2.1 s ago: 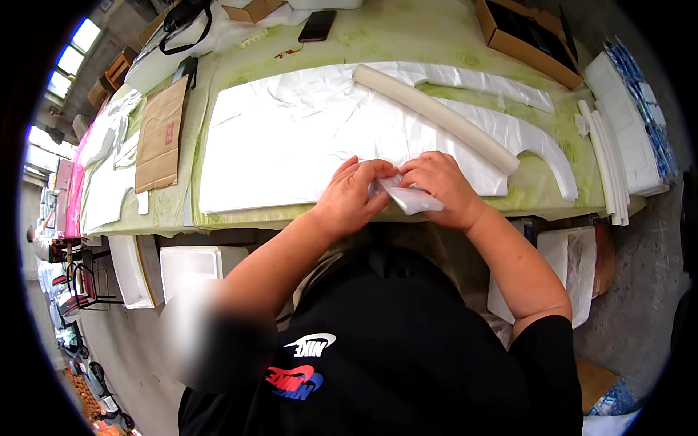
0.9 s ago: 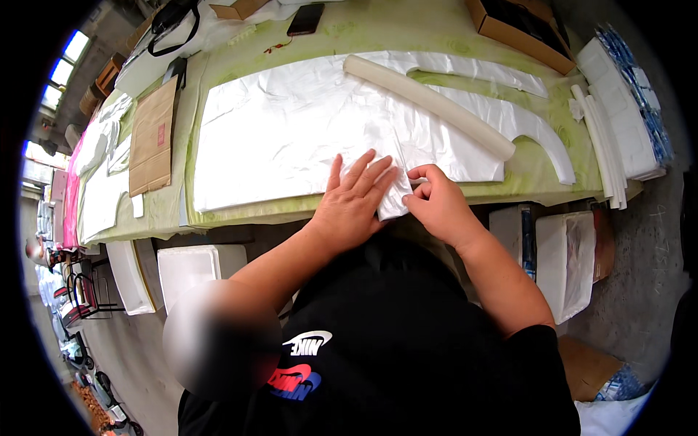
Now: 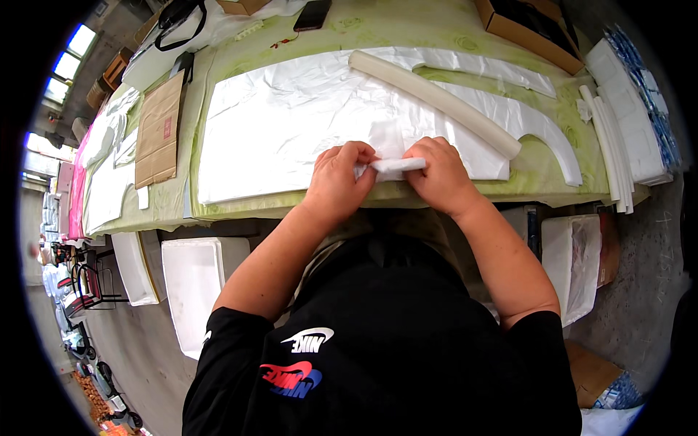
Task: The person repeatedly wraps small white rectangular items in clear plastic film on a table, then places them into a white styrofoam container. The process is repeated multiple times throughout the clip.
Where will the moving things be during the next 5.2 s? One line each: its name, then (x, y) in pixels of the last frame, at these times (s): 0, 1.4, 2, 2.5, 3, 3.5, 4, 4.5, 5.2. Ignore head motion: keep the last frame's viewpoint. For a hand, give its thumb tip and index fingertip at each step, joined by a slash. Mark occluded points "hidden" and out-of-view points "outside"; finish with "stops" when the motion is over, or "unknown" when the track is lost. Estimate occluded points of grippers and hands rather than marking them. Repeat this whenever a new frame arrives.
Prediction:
cream rolling tube: (438, 98) (438, 98) (438, 98) (438, 98) (438, 98) (438, 98) (438, 98) (440, 114) (409, 132)
thin white plastic apron: (390, 161) (384, 152) (346, 220) (202, 266) (231, 255) (237, 258) hidden hidden hidden
thin white plastic apron: (336, 120) (336, 120) (336, 120) (336, 120) (336, 120) (336, 120) (336, 120) (336, 120) (368, 121)
left hand: (371, 171)/(368, 156) (370, 230)/(363, 202) (333, 206)/(340, 201) (186, 262)/(185, 260) (216, 250)/(214, 249) (221, 253)/(215, 251) (223, 264)/(217, 256) (202, 211)/(200, 200) (479, 167)/(478, 153)
right hand: (408, 167)/(409, 163) (391, 159)/(391, 130) (355, 200)/(354, 189) (347, 212)/(343, 203) (348, 211)/(344, 203) (339, 214)/(335, 207) (408, 155)/(402, 141) (451, 166)/(460, 127) (471, 203)/(476, 190)

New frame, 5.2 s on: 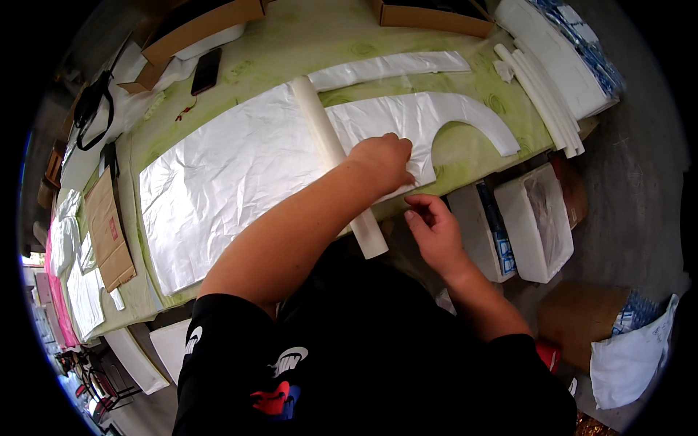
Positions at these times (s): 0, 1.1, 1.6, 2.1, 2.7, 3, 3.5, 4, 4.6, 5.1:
cream rolling tube: (335, 159) (335, 159) (335, 159) (335, 159) (335, 159) (310, 171) (276, 183) (266, 189) (231, 204) (187, 226)
thin white plastic apron: (289, 158) (291, 157) (283, 155) (285, 169) (269, 173) (267, 168) (266, 173) (268, 165) (238, 173) (191, 199)
left hand: (404, 174)/(400, 160) (387, 151)/(382, 149) (420, 96)/(406, 96) (215, 172)/(204, 161) (303, 185)/(290, 146) (298, 179)/(301, 141) (285, 208)/(277, 183) (233, 207)/(235, 185) (219, 225)/(231, 214) (178, 251)/(158, 218)
right hand: (405, 215)/(407, 199) (415, 144)/(415, 118) (416, 138)/(412, 110) (451, 110)/(466, 91) (405, 157)/(401, 139) (328, 233)/(313, 220) (328, 140)/(333, 109) (259, 233)/(238, 217) (235, 284)/(228, 284) (270, 298)/(260, 300)

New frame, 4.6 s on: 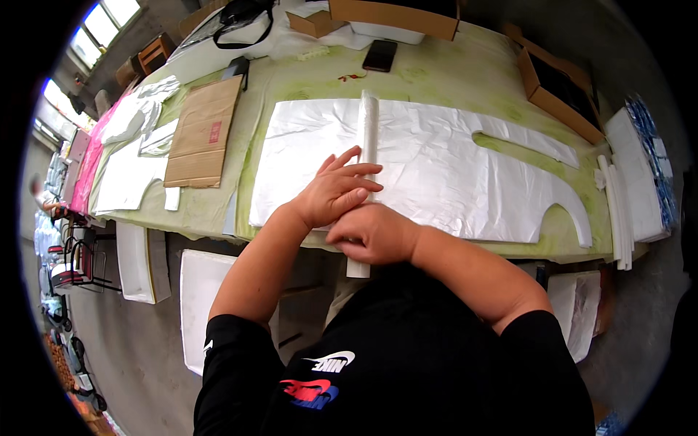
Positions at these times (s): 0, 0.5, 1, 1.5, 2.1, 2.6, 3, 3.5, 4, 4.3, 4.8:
cream rolling tube: (364, 180) (300, 175) (255, 165) (355, 166) (443, 206) (457, 218) (479, 269) (518, 281) (531, 263) (477, 224) (515, 171)
thin white plastic apron: (365, 158) (305, 155) (262, 148) (352, 144) (440, 185) (447, 196) (445, 195) (469, 176) (467, 180) (462, 191) (469, 198)
left hand: (364, 190)/(371, 187) (289, 191)/(285, 150) (272, 177)/(242, 148) (376, 161)/(330, 121) (425, 127)/(418, 110) (420, 130)/(416, 129) (417, 138)/(411, 131) (443, 158)/(451, 121) (456, 248)/(485, 205) (442, 255)/(472, 240) (442, 250)/(477, 231)
right hand: (347, 250)/(340, 247) (376, 279)/(371, 275) (386, 280)/(381, 276) (393, 257)/(394, 204) (458, 272)/(462, 227) (472, 289)/(482, 237) (503, 371)/(504, 336) (521, 359)/(523, 328) (535, 340)/(534, 315) (517, 276)/(524, 253) (533, 220)/(541, 194)

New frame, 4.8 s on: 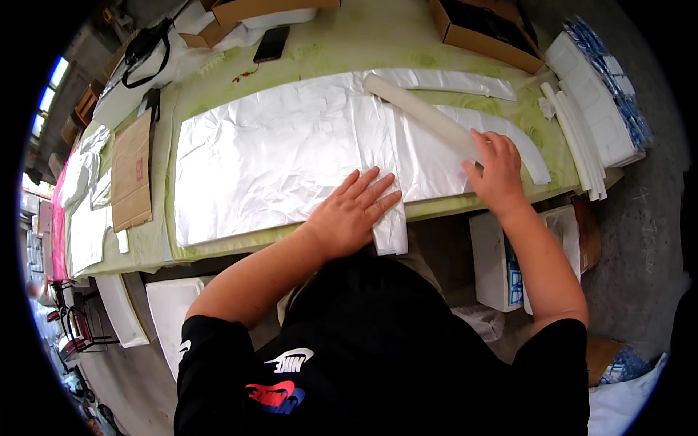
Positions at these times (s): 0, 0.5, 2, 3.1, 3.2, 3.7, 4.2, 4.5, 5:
thin white plastic apron: (381, 161) (375, 172) (387, 189) (388, 171) (388, 171) (351, 247) (260, 263) (179, 308) (197, 298)
left hand: (366, 224)/(398, 194) (362, 220)/(381, 194) (363, 209)/(380, 185) (387, 182)/(387, 143) (385, 191)/(386, 150) (348, 231)/(359, 229) (235, 262)/(239, 256) (169, 305)/(171, 303) (188, 293)/(182, 289)
right hand: (468, 167)/(470, 137) (401, 218)/(388, 197) (413, 214)/(400, 193) (394, 167)/(398, 141) (394, 170)/(397, 140) (357, 233)/(356, 210) (317, 230)/(310, 221) (318, 236)/(312, 230) (318, 239)/(315, 235)

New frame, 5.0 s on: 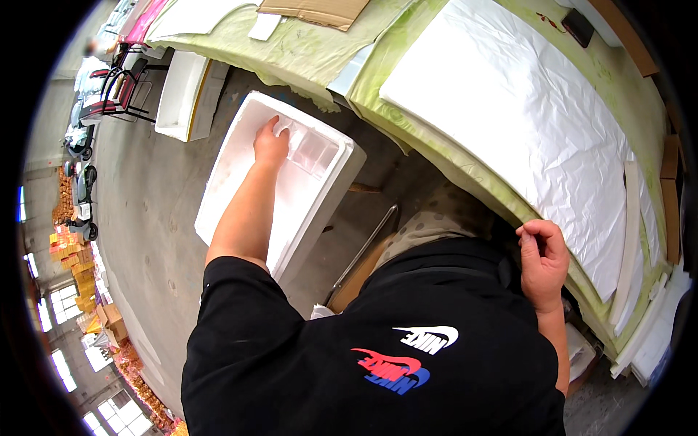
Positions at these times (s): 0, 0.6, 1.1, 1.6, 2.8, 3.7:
cream rolling tube: (633, 242) (633, 242) (633, 242) (611, 232) (576, 204) (576, 204)
thin white plastic apron: (543, 140) (543, 140) (543, 140) (543, 140) (540, 145) (523, 136)
left hand: (284, 129)/(277, 120) (290, 140)/(279, 123) (256, 140)/(250, 128) (515, 148)/(542, 128) (610, 255)/(606, 247) (539, 83)/(530, 58)
right hand: (523, 233)/(525, 228) (546, 238)/(548, 230) (607, 261)/(621, 247) (595, 264)/(617, 240) (609, 270)/(621, 262) (623, 281)/(630, 277)

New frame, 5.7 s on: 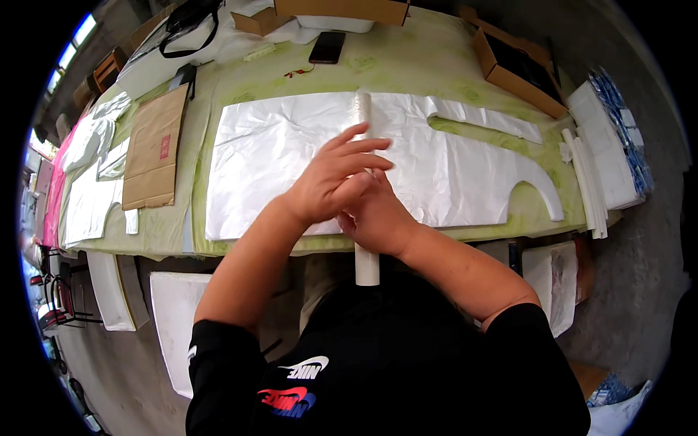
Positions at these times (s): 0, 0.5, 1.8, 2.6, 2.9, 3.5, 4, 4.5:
cream rolling tube: (364, 185) (319, 184) (312, 179) (412, 207) (420, 211) (451, 275) (471, 240) (448, 143)
thin white plastic apron: (356, 163) (318, 159) (306, 148) (407, 187) (411, 191) (412, 193) (427, 181) (420, 188)
left hand: (364, 178)/(383, 166) (332, 213)/(338, 191) (326, 156)/(282, 121) (383, 116)/(373, 104) (372, 121)/(368, 121) (381, 131)/(372, 123) (412, 242)/(435, 198) (404, 247)/(438, 228)
right hand: (341, 217)/(338, 204) (360, 275)/(349, 268) (375, 259)/(371, 206) (438, 273)/(443, 221) (444, 278)/(452, 224) (498, 363)/(495, 333) (504, 302)/(507, 275) (485, 181)/(490, 158)

